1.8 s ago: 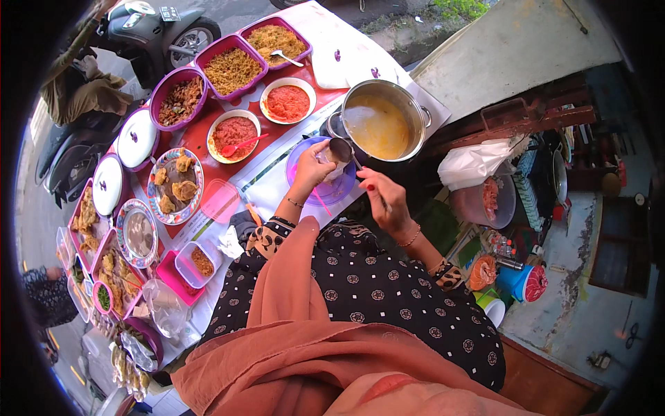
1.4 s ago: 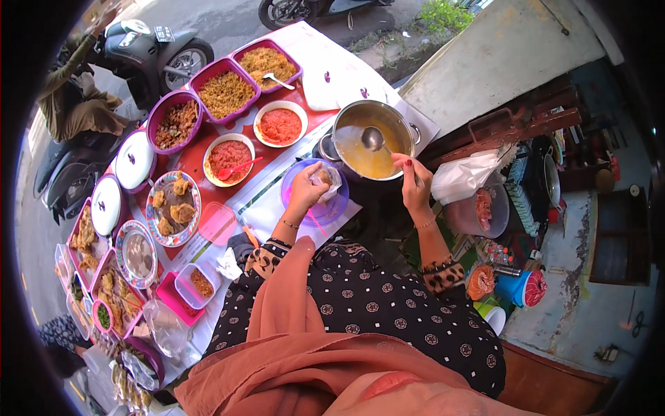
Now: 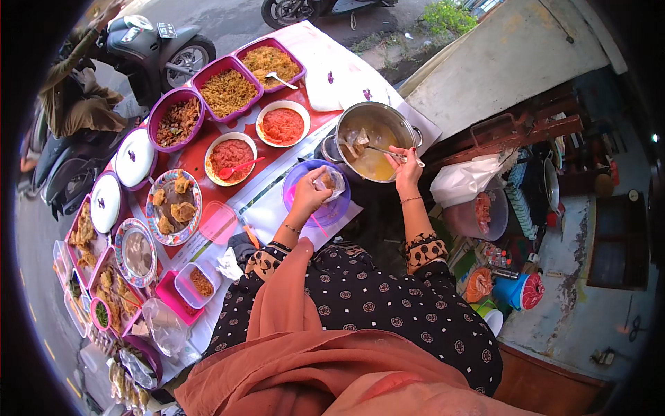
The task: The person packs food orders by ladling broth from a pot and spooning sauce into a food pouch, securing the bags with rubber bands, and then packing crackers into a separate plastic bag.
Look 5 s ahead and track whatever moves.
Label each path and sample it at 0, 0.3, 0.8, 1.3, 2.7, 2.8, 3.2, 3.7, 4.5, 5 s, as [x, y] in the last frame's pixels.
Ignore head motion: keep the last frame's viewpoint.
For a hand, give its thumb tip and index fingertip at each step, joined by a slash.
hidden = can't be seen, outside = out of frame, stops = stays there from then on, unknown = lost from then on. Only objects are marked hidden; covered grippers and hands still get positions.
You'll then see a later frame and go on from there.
metal ladle: [376, 149] [376, 150] [390, 162] [391, 158] [378, 153] [381, 154] [383, 160] [362, 180] [341, 196] [348, 187]
right hand: [413, 147]/[398, 150] [412, 151]/[398, 156] [426, 163]/[412, 172] [427, 161]/[415, 167] [417, 155]/[406, 159] [422, 156]/[410, 161] [440, 165]/[426, 171] [417, 169]/[406, 182] [348, 218]/[354, 218] [349, 223]/[354, 219]

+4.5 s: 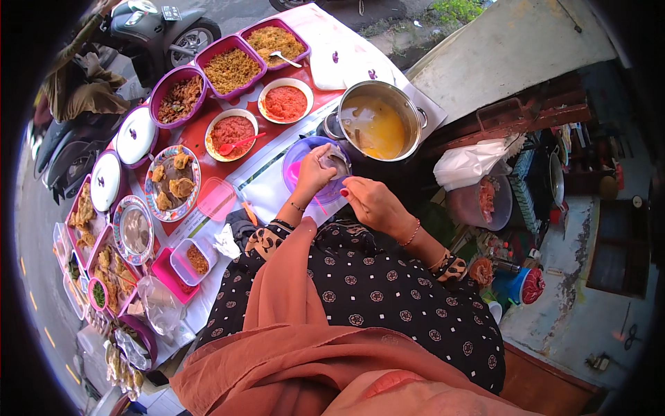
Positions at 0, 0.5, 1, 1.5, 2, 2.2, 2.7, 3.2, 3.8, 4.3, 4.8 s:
metal ladle: [342, 171] [348, 161] [391, 126] [396, 132] [379, 130] [379, 130] [385, 135] [366, 151] [351, 154] [377, 134] [378, 124]
left hand: [333, 169]/[328, 144] [324, 158]/[322, 145] [323, 165]/[323, 148] [323, 167]/[321, 150] [325, 172]/[324, 150] [324, 170]/[323, 149] [328, 165]/[327, 142] stops
right hand: [347, 193]/[354, 193] [349, 198]/[354, 195] [402, 136]/[398, 133] [405, 127]/[398, 134] [415, 127]/[402, 129] [421, 131]/[407, 133] [439, 141]/[424, 144] [429, 154]/[413, 163] [376, 189]/[374, 193] [382, 138]/[378, 139] [405, 118]/[392, 120]

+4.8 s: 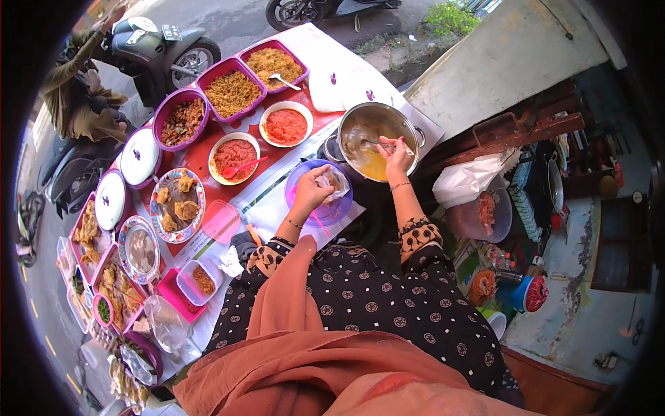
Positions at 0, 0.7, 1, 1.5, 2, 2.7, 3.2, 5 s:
metal ladle: [376, 145] [379, 157] [382, 164] [365, 180] [348, 180] [393, 151] [390, 165] [349, 181]
right hand: [402, 137]/[389, 140] [423, 158]/[413, 163] [437, 164]/[427, 172] [419, 165]/[411, 177] [371, 171]/[368, 183] [419, 161]/[411, 164] [404, 160]/[396, 169] [379, 205]/[375, 213]

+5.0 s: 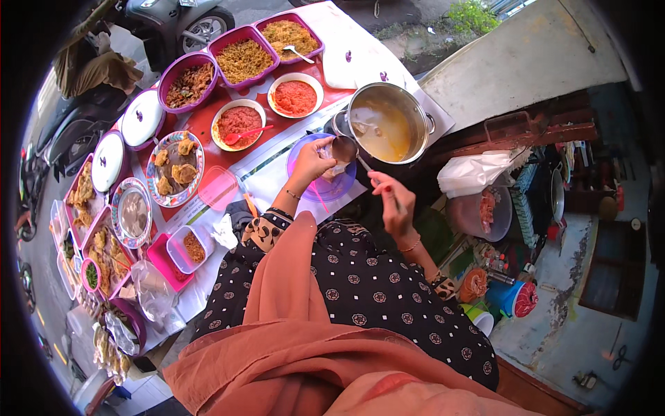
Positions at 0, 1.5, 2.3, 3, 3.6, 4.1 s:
metal ladle: [356, 157] [403, 158] stops
clear plastic food pouch: [334, 162] [296, 170] [268, 177] [274, 165] stops
red plastic spoon: [245, 134] [245, 134] [242, 136] [295, 106] stops
left hand: [335, 164]/[333, 141] [301, 178]/[292, 156] [273, 184]/[266, 160] [277, 169]/[271, 147] stops
right hand: [384, 184]/[379, 192] [332, 167]/[330, 160] [257, 129]/[258, 124] [305, 112]/[303, 110] [314, 117]/[307, 113] [306, 122]/[298, 115]

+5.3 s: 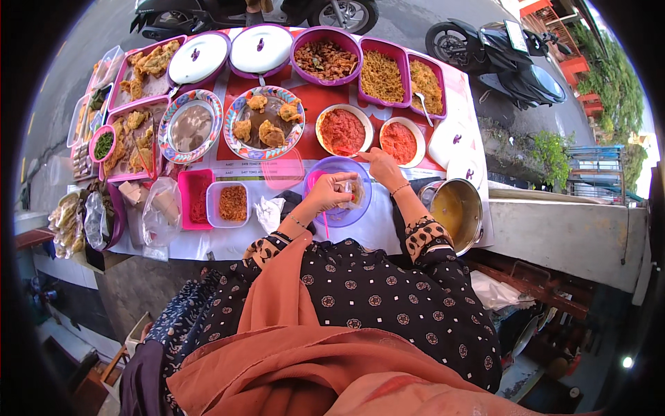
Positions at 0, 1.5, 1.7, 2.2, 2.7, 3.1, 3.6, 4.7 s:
red plastic spoon: [351, 155] [356, 192] [356, 193] [370, 158] [345, 152] [354, 147] [361, 190] [356, 153]
left hand: [351, 197]/[357, 176] [344, 193]/[352, 171] [340, 193]/[348, 172] [342, 193]/[352, 173] [343, 196]/[354, 175] [345, 195]/[355, 175] [341, 189]/[349, 169] [336, 191]/[342, 169]
right hand: [373, 164]/[360, 153] [374, 213]/[367, 199] [376, 216]/[367, 199] [385, 172]/[379, 161] [360, 159]/[353, 156] [367, 163]/[360, 154] [381, 209]/[374, 194] [371, 160]/[381, 148]

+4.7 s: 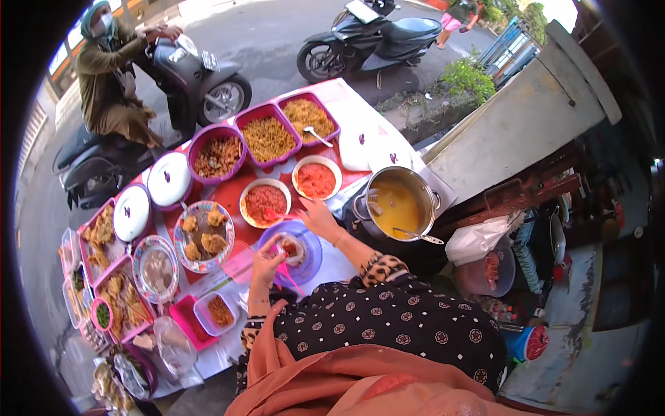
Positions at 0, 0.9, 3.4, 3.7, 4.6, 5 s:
clear plastic food pouch: [290, 250] [301, 258] hidden hidden [308, 263] [307, 262]
left hand: [286, 256]/[281, 235] [299, 261]/[290, 245] unknown
right hand: [300, 213]/[301, 197] [313, 245]/[308, 237] [227, 307]/[222, 308] [297, 247]/[293, 250] [317, 247]/[316, 243] [314, 248]/[315, 239]

